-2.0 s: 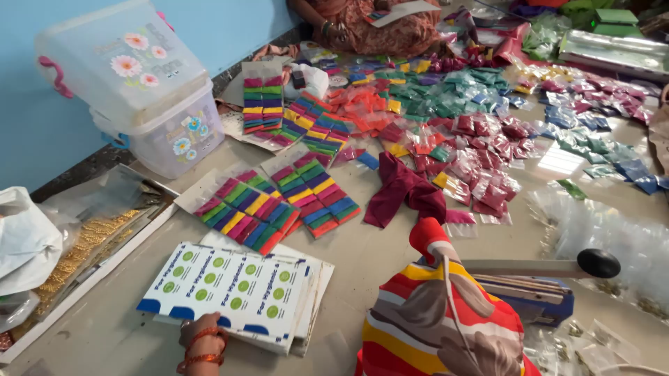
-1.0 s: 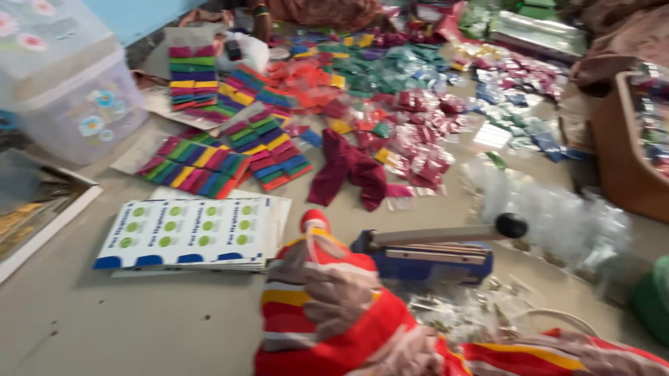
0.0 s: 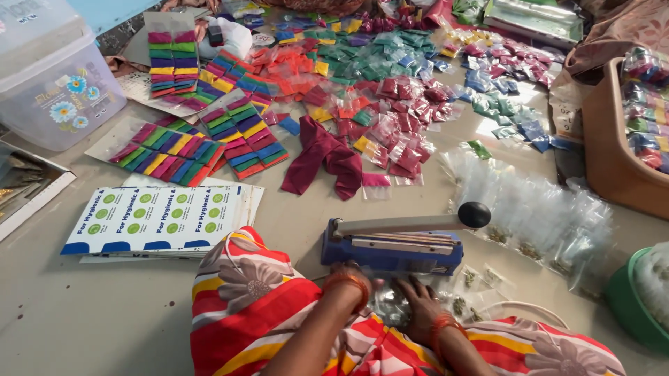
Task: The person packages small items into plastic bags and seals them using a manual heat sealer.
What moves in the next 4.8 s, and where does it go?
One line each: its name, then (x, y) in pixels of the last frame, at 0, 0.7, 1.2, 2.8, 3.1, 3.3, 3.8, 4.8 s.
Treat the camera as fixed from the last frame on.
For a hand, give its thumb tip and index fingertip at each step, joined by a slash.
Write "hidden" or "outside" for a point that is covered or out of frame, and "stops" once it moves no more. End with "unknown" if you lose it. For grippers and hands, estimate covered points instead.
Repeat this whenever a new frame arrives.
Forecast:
bunch of clear cardamom packets: (391, 301) (404, 291) (404, 281) (143, 298) stops
left hand: (379, 283)/(357, 276) (405, 295)/(379, 277) (394, 288)/(389, 263) (199, 367)/(157, 357) (199, 375)/(184, 360) (178, 301)/(166, 290) (313, 218)/(288, 219) (289, 236)/(277, 219)
right hand: (396, 332)/(398, 281) (410, 305)/(410, 286) (425, 298)/(422, 277) (251, 249)/(245, 232) (343, 293)/(340, 291) (394, 353)/(380, 341) (473, 272)/(481, 263) (461, 300)/(471, 287)

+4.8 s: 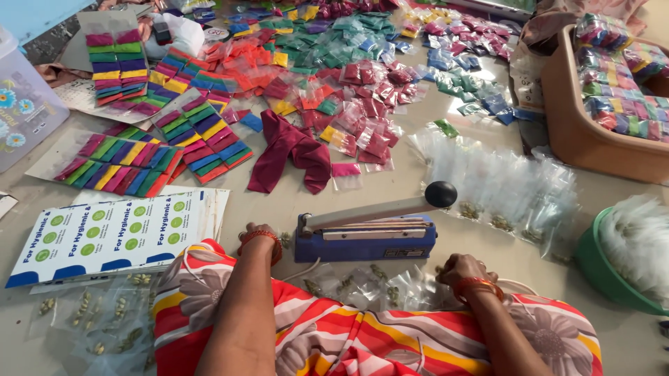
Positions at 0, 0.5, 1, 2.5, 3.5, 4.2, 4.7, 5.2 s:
small bunch of clear cardamom packets: (376, 288) (340, 277) (332, 278) (342, 282) (348, 292) (61, 318) hidden hidden
left hand: (263, 238)/(249, 222) (291, 231)/(267, 212) (320, 254)/(303, 243) (368, 286)/(357, 276) (373, 291)/(367, 269) (89, 308)/(64, 321) (293, 251)/(291, 244) (337, 294)/(337, 284)
right hand: (438, 285)/(447, 271) (370, 306)/(399, 258) (366, 307)/(369, 266) (358, 295)/(364, 275) (389, 274)/(384, 266) (393, 286)/(396, 275) (394, 357)/(376, 348) (379, 327)/(377, 324)

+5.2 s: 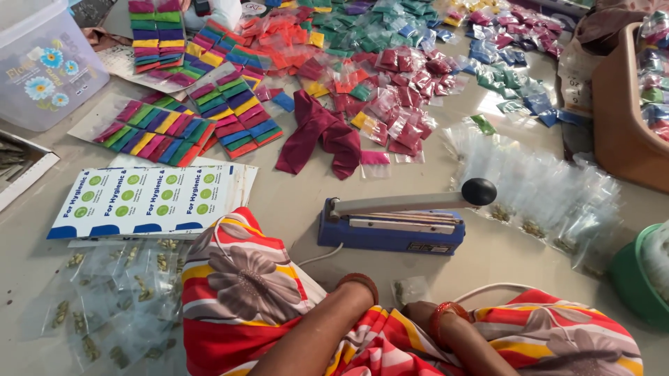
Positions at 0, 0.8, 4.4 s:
left hand: (365, 286)/(365, 276) (381, 301)/(369, 286) (384, 315)/(375, 311)
right hand: (405, 323)/(402, 320) (397, 289)/(421, 259) (432, 253)/(442, 214)

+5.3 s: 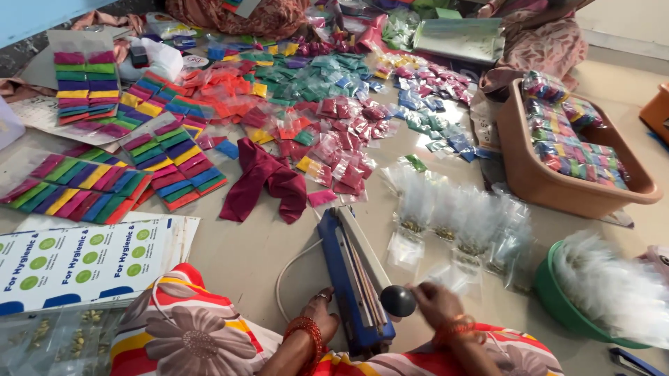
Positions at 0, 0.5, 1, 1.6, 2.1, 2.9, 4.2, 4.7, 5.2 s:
clear cardamom packet: hidden (408, 248) (422, 239) (357, 280) (352, 280) (352, 288) (355, 278) (282, 275) (282, 275)
clear cardamom packet: hidden hidden hidden hidden hidden hidden (414, 233) (359, 281) (356, 279)
left hand: (332, 317)/(332, 287) (336, 314)/(332, 289) (337, 306)/(331, 287) (349, 276)/(345, 279) (345, 279)/(344, 280) (337, 283)/(334, 286) (358, 276)/(352, 279) (352, 282)/(328, 276) (358, 287)/(349, 283)
right hand: (406, 296)/(406, 300) (409, 251)/(413, 235) (428, 244)/(428, 244) (397, 278)/(392, 276) (363, 291)/(366, 249) (393, 266)/(391, 262) (430, 236)/(430, 238) (385, 285)/(380, 278) (363, 290)/(371, 252)

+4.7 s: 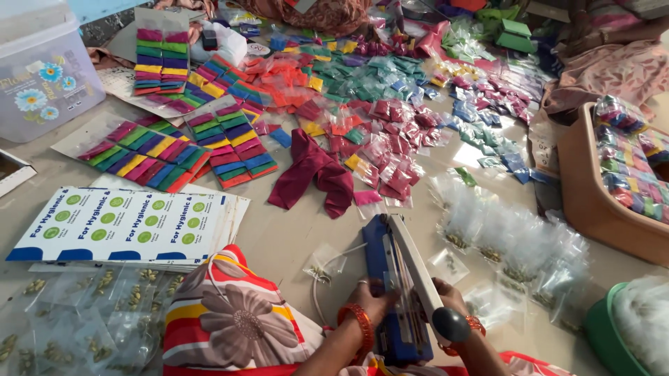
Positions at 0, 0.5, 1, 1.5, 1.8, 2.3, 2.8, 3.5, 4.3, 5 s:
blue manual heat sealer: (397, 289) (396, 279) (395, 285) (399, 286) (399, 286) (399, 286) (399, 286) (394, 274) (401, 280) (401, 280)
clear cardamom packet: (399, 284) (397, 281) (397, 290) (397, 290) (397, 282) (384, 266) (305, 228) stops
clear cardamom packet: (450, 265) (450, 265) (450, 265) (450, 265) (450, 265) (455, 277) (399, 293) (393, 283) (401, 282) (401, 280)
left hand: (392, 283)/(367, 273) (397, 289)/(386, 284) (372, 285)/(371, 287) (381, 283)/(382, 286) (414, 290)/(382, 267) (404, 274)/(392, 272) (401, 287)/(394, 290) (381, 271)/(380, 275) (409, 274)/(377, 258) (401, 280)/(382, 275)
right hand: (422, 292)/(417, 284) (407, 294)/(419, 257) (410, 292)/(431, 269) (444, 268)/(444, 270) (434, 281)/(439, 272) (479, 270)/(485, 266) (445, 288)/(449, 272) (409, 285)/(423, 256) (489, 285)/(494, 278) (469, 300)/(488, 297)

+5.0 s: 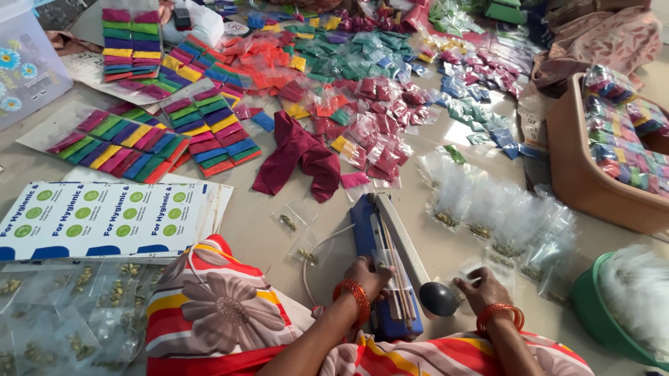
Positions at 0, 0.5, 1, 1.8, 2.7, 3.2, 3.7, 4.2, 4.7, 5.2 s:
clear cardamom packet: (464, 282) (447, 285) (457, 291) (463, 284) hidden hidden hidden hidden hidden hidden
left hand: (389, 270)/(369, 265) (375, 250)/(368, 265) (366, 240)/(367, 243) (381, 251)/(380, 256) (374, 257)/(374, 267) (379, 256)/(378, 266) (376, 258)/(373, 266) (385, 266)/(378, 273) (388, 260)/(386, 268) (389, 255)/(384, 267)
right hand: (457, 284)/(476, 281) (449, 272)/(449, 274) (468, 281)/(464, 281) (476, 273)/(482, 275) (429, 262)/(445, 229) (414, 278)/(431, 247) (405, 283)/(416, 248) (409, 282)/(425, 262) (438, 288)/(433, 284) (404, 267)/(408, 261)

